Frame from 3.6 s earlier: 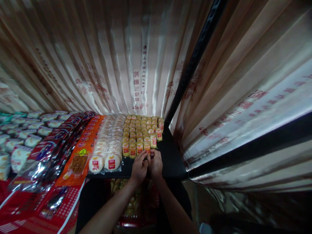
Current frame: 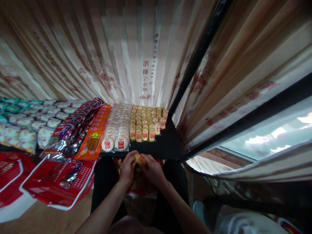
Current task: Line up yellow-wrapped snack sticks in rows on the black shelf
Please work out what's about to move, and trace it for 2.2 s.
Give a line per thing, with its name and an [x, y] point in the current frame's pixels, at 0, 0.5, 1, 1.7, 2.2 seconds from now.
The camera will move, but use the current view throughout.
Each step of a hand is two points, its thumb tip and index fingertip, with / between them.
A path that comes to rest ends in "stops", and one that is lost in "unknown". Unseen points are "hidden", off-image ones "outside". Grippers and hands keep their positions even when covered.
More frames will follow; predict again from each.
yellow-wrapped snack stick: [139, 159] [148, 152] [162, 144] [161, 134] [159, 131]
left hand: [135, 157]/[136, 153] [148, 153]/[143, 147] [162, 146]/[157, 143] [158, 148]/[162, 140] [156, 147]/[160, 137]
right hand: [142, 163]/[140, 155] [151, 156]/[150, 146] [165, 145]/[164, 141] [163, 135]/[163, 132] [161, 133]/[160, 127]

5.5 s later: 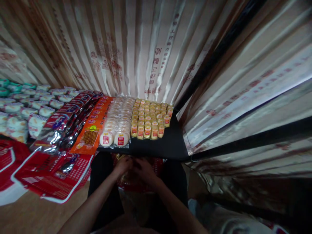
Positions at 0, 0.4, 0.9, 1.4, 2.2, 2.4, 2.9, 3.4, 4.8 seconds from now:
yellow-wrapped snack stick: hidden [134, 164] [154, 149] [174, 138] [170, 123] [168, 123] [168, 124] [167, 122] [167, 125]
right hand: [136, 168]/[132, 162] [138, 171]/[135, 159] [158, 152]/[161, 142] [175, 142]/[174, 137] [173, 124]/[171, 122] [171, 125]/[169, 122] [170, 125]/[170, 121] [169, 124]/[168, 122] [168, 125]/[167, 121]

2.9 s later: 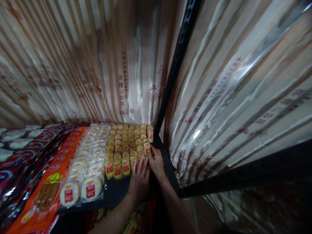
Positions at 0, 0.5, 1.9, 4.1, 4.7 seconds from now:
left hand: [147, 176]/[150, 163] [148, 175]/[150, 162] [144, 174]/[148, 161] [108, 228]/[113, 211] [117, 218]/[118, 203]
right hand: [149, 150]/[149, 145] [148, 150]/[148, 146] [147, 151]/[147, 145] [115, 230]/[115, 215] [123, 226]/[121, 211]

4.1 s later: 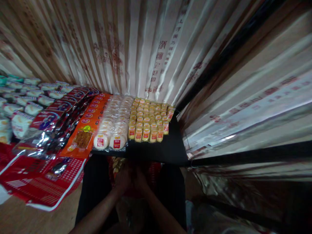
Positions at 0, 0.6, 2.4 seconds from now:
yellow-wrapped snack stick: hidden [142, 166] [180, 121]
left hand: [126, 172]/[129, 163] [141, 165]/[141, 157] [171, 117]/[175, 115]
right hand: [131, 174]/[130, 166] [146, 171]/[144, 162] [181, 123]/[179, 120]

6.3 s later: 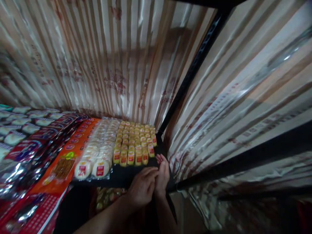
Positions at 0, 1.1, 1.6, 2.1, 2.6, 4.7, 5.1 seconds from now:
yellow-wrapped snack stick: hidden hidden hidden hidden [113, 200] [162, 147] [158, 143]

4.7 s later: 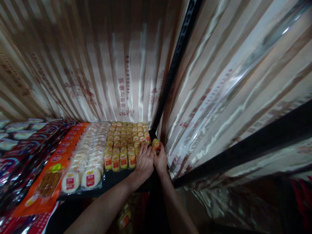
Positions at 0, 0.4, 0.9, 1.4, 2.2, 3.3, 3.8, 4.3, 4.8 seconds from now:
yellow-wrapped snack stick: [156, 145] [152, 141] [150, 141] stops
left hand: [151, 157]/[155, 150] [149, 157]/[152, 152] [148, 157]/[151, 152] [148, 157]/[151, 153] [150, 160]/[152, 153] [102, 216]/[108, 206] unknown
right hand: [155, 149]/[159, 141] [151, 144]/[154, 137] [151, 144]/[151, 139] [152, 145]/[152, 140] [152, 145]/[153, 140] [108, 213]/[103, 209] unknown

